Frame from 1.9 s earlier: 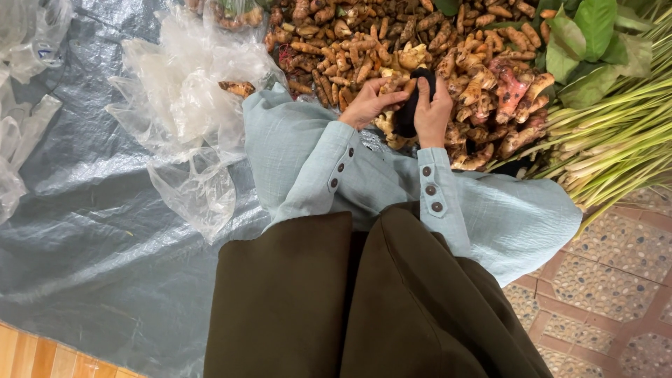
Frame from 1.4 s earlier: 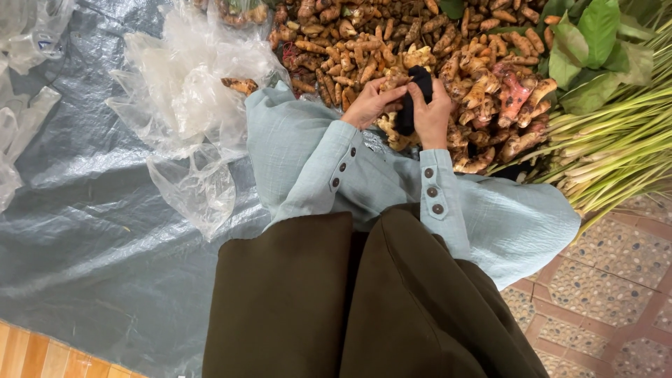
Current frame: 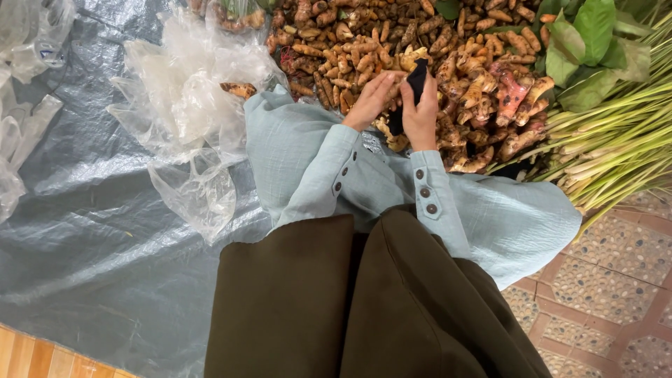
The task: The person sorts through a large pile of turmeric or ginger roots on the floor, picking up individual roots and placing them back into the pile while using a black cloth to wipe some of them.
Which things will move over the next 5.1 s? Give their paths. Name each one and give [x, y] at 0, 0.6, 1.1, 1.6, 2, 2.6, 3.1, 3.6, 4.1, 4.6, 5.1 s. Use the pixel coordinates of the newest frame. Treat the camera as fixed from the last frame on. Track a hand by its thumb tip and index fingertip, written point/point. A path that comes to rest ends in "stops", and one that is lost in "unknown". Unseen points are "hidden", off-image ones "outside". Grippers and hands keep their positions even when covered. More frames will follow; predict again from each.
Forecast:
black cloth: [414, 86] [422, 95] [406, 89] [423, 89] [439, 72] [441, 82] [492, 86] [600, 96] [586, 87] [591, 87] [586, 83]
turmeric root: [399, 82] [407, 95] [396, 81] [406, 81] [411, 87] [412, 95] [357, 63] [351, 59] hidden hidden hidden
left hand: [394, 75]/[409, 76] [398, 78]/[405, 87] [389, 74]/[393, 79] [404, 80]/[400, 89] [407, 86]/[406, 76] [409, 102]/[414, 90] [368, 67]/[353, 60] [351, 63]/[347, 55] [491, 57]/[497, 38] [509, 71]/[529, 38] [504, 66]/[526, 44]
right hand: [406, 81]/[416, 64] [436, 80]/[424, 84] [395, 90]/[384, 98] [410, 89]/[421, 90] [434, 82]/[436, 72] [439, 83]/[439, 82] [499, 77]/[488, 72] [612, 97]/[614, 83] [586, 96]/[601, 80] [593, 97]/[603, 86] [590, 94]/[597, 83]

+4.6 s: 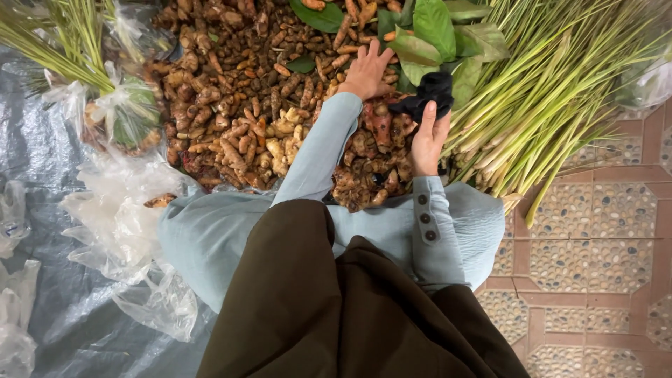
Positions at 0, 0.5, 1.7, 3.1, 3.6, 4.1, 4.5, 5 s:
black cloth: [430, 94] [423, 93] [374, 127] [288, 160] [275, 165] [271, 164] [283, 157] [271, 157]
small handful of turmeric roots: hidden hidden [294, 168] [258, 193] [267, 181] [256, 175] [240, 178] [237, 171]
left hand: [389, 84]/[389, 52] [379, 84]/[389, 58] [287, 150]/[300, 152] [254, 176]/[260, 181] [273, 175]/[276, 182] [260, 172]/[267, 176] [235, 166]/[249, 166] [218, 165]/[230, 161]
right hand: [431, 107]/[446, 87] [426, 105]/[439, 86] [407, 136]/[389, 134] [288, 157]/[294, 152] [269, 162]/[278, 159] [265, 170]/[268, 157] [280, 157]/[282, 157] [266, 157]/[282, 144]

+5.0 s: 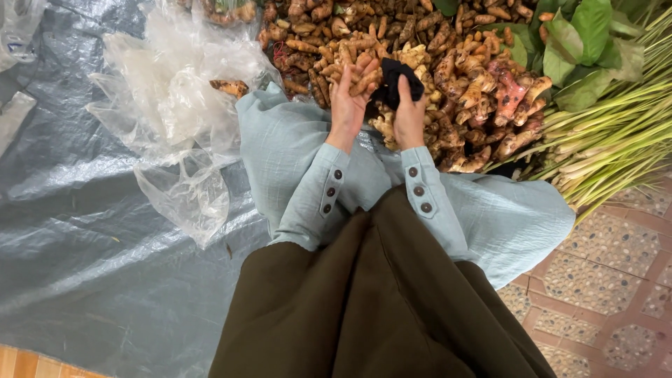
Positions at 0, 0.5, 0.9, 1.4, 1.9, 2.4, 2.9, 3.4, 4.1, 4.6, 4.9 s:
black cloth: [397, 82] [418, 79] [409, 86] [421, 86] [418, 87] [411, 89] [424, 88] [414, 87] [407, 90] [450, 87] [406, 96]
small handful of turmeric roots: [364, 80] [384, 90] [383, 94] [396, 102] [388, 95] [390, 97] [388, 95] [376, 85] [385, 101] [407, 106] [386, 106]
left hand: [349, 65]/[364, 65] [392, 83]/[397, 82] [398, 94]/[401, 82] [407, 107]/[406, 104] [398, 94]/[395, 84] [397, 90]/[393, 89] [400, 92]/[389, 89] [376, 76]/[379, 72] [394, 95]/[397, 97] [403, 111]/[403, 108] [396, 101]/[395, 106]
right hand: [402, 77]/[408, 74] [414, 79]/[422, 75] [397, 90]/[413, 68] [419, 81]/[419, 80] [420, 76]/[416, 84] [416, 89]/[406, 90] [421, 89]/[419, 87] [398, 90]/[401, 90] [395, 91]/[404, 77] [451, 83]/[454, 79] [415, 94]/[400, 88]

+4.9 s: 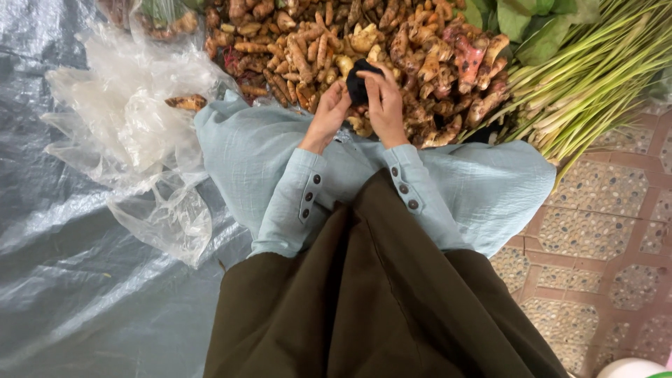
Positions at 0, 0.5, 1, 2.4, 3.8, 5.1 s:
black cloth: [361, 81] [380, 81] [373, 82] [380, 76] [381, 71] [391, 66]
small handful of turmeric roots: [345, 94] [367, 100] [359, 87] [360, 92] [357, 84] [356, 96]
left hand: [354, 88]/[354, 93] [370, 101]/[362, 105] [363, 95]/[358, 93] [363, 89]/[361, 88] [360, 87]/[359, 74] [359, 83]/[373, 103]
right hand: [368, 77]/[355, 74] [395, 61]/[395, 80] [363, 79]/[368, 67] [397, 61]/[384, 62] [383, 83]/[383, 66] [386, 69]/[377, 64]

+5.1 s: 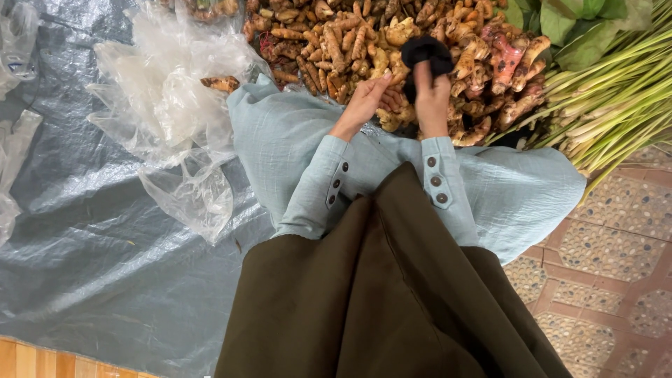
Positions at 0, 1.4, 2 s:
small handful of turmeric roots: [386, 87] [389, 80] [377, 67]
left hand: [392, 74]/[403, 96] [393, 77]/[390, 81] [383, 73]/[376, 67]
right hand: [420, 62]/[411, 57] [411, 70]/[415, 64] [404, 65]/[410, 59]

